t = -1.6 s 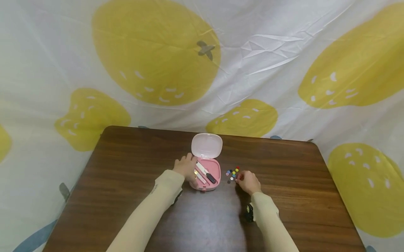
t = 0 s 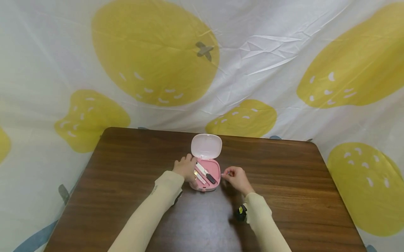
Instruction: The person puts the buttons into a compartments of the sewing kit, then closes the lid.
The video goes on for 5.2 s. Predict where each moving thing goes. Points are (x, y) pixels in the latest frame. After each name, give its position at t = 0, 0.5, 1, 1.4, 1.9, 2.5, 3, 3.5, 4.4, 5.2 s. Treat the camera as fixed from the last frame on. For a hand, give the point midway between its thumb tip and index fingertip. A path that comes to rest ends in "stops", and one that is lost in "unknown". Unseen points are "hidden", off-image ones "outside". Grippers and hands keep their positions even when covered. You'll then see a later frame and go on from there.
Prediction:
right hand: (224, 173) (220, 173) (219, 174) (218, 174) (218, 173) (219, 172) (228, 173) (230, 177) stops

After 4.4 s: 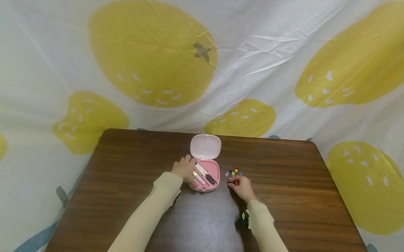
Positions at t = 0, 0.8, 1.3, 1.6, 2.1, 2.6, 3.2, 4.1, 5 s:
dark gray button: (229, 183) (228, 183) (228, 183) (228, 182) (229, 183) (229, 183) (229, 182) (226, 178) (221, 175)
right hand: (230, 180) (230, 179) (230, 180) (230, 179) (230, 180) (230, 181) (231, 181) (229, 176) (224, 173)

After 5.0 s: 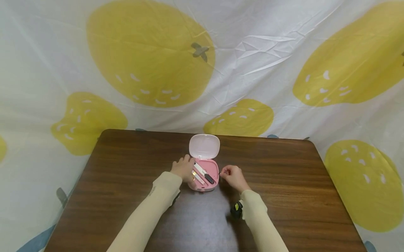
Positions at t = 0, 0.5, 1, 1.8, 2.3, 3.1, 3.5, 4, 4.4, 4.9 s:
right hand: (223, 172) (219, 172) (219, 170) (217, 171) (218, 168) (231, 169) (234, 173) (233, 178) stops

